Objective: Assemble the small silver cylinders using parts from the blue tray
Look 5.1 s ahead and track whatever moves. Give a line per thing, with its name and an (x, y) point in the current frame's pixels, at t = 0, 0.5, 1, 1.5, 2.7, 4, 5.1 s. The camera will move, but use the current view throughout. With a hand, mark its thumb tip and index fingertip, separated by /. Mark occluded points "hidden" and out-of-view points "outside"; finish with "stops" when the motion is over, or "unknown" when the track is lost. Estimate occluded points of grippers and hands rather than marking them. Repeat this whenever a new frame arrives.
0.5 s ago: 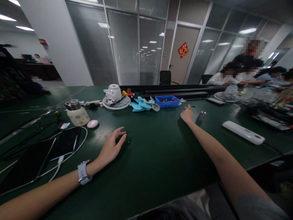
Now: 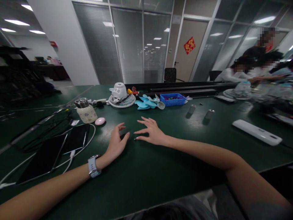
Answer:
small silver cylinder: (210, 114) (210, 114) (210, 114) hidden (190, 114) (138, 134) (203, 113)
left hand: (129, 132)/(124, 123) (129, 133)/(125, 124) (130, 134)/(126, 125) (130, 134)/(126, 125) (131, 134)/(128, 125) (134, 138)/(131, 126) (128, 130)/(127, 123)
right hand: (138, 139)/(135, 134) (165, 110)/(165, 110) (194, 104)/(195, 104) (196, 104)/(197, 105) (184, 116)/(190, 105) (136, 141)/(137, 121) (163, 119)/(161, 113)

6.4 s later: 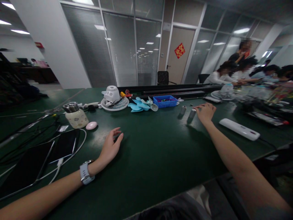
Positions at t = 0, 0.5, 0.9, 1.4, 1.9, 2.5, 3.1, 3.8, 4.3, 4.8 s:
small silver cylinder: (183, 111) (183, 111) (182, 112) (136, 138) (134, 140) (157, 116) (184, 111) stops
left hand: (122, 134)/(120, 128) (123, 134)/(120, 128) (123, 135)/(120, 129) (130, 137)/(125, 126) (129, 134)/(122, 126) (130, 143)/(127, 131) (128, 141)/(126, 131) (117, 141)/(119, 136) stops
right hand: (196, 107)/(196, 108) (188, 106)/(192, 104) (176, 108)/(180, 109) (134, 143)/(137, 136) (133, 146)/(136, 137) (158, 113)/(162, 113) (183, 107)/(188, 109) (129, 146)/(127, 142) (183, 100)/(184, 100) (187, 104)/(188, 105)

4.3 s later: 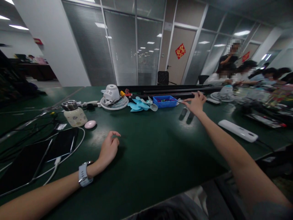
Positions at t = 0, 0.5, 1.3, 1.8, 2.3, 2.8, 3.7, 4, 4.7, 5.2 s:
small silver cylinder: (191, 116) (191, 116) (191, 116) (191, 116) (191, 116) (191, 116) (134, 131) (134, 132) (154, 119) (197, 114)
left hand: (117, 140)/(119, 136) (117, 139)/(119, 135) (117, 140)/(120, 136) (118, 140)/(120, 136) (118, 140)/(120, 136) (118, 140)/(120, 136) (126, 136)/(122, 125) (132, 130)/(130, 123) (130, 139)/(128, 129) (130, 139)/(128, 131)
right hand: (183, 101)/(184, 100) (187, 105)/(188, 105) (188, 107)/(188, 106) (188, 106)/(189, 106) (188, 107)/(189, 106) (190, 108)/(191, 102) (133, 138)/(137, 116) (132, 139)/(130, 130) (153, 125)/(153, 115) (194, 115)/(198, 112)

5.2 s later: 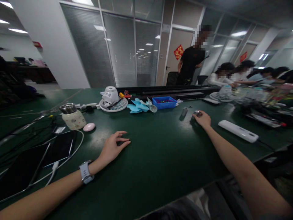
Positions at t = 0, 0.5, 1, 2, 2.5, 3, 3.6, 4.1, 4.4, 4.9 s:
small silver cylinder: (184, 112) (184, 112) (184, 112) (184, 112) (185, 111) (136, 135) (128, 140) (154, 122) (182, 106) (184, 111)
tiny dark metal part: hidden (128, 142) (169, 108) (196, 110) hidden hidden hidden hidden hidden hidden
left hand: (130, 142)/(127, 133) (120, 132)/(118, 131) (121, 133)/(118, 131) (122, 134)/(120, 132) (122, 135)/(120, 132) (126, 136)/(122, 130) (125, 134)/(117, 129) (128, 140)/(124, 132) stops
right hand: (194, 115)/(197, 112) (134, 141)/(132, 134) (170, 109)/(169, 108) (197, 110)/(198, 110) (183, 108)/(187, 109) (135, 135)/(138, 130) (127, 147)/(131, 137) (154, 120)/(156, 117) (178, 107)/(181, 105) (184, 109)/(186, 109)

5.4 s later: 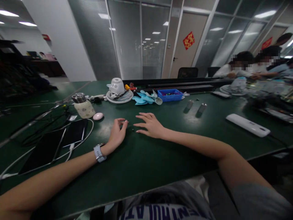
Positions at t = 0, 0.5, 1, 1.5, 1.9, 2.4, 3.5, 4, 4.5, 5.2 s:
small silver cylinder: (202, 108) (202, 108) hidden hidden hidden hidden (203, 108) (191, 109) (178, 111) (155, 119)
tiny dark metal part: (133, 130) (159, 104) hidden hidden hidden hidden hidden hidden hidden hidden
left hand: (127, 121)/(125, 120) (128, 122)/(125, 120) (130, 123)/(127, 121) (130, 123)/(128, 122) (130, 123)/(127, 122) (130, 124)/(128, 122) (130, 125)/(129, 125) (131, 125)/(130, 122) (140, 122)/(141, 120) (156, 120)/(156, 117)
right hand: (138, 132)/(135, 125) (160, 105)/(159, 104) (191, 97)/(193, 97) (192, 100)/(193, 100) (193, 99)/(194, 100) (192, 99)/(195, 101) (200, 109)/(203, 103) unknown

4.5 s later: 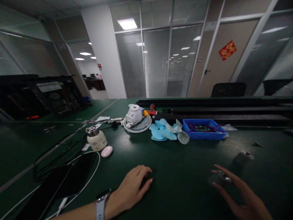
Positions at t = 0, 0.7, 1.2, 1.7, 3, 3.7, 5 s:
small silver cylinder: (219, 178) (175, 192) (177, 190) (187, 191) (283, 190) (283, 190) hidden
left hand: (150, 182)/(152, 175) (175, 193)/(176, 183) (173, 187)/(175, 185) (159, 189)/(161, 182) (142, 180)/(140, 188) (144, 185)/(141, 192) (146, 186)/(143, 195)
right hand: (210, 187)/(210, 167) (175, 198)/(168, 173) (173, 201)/(168, 175) (185, 196)/(182, 170) (160, 193)/(158, 180) (283, 169)/(278, 165) (240, 158)/(250, 155)

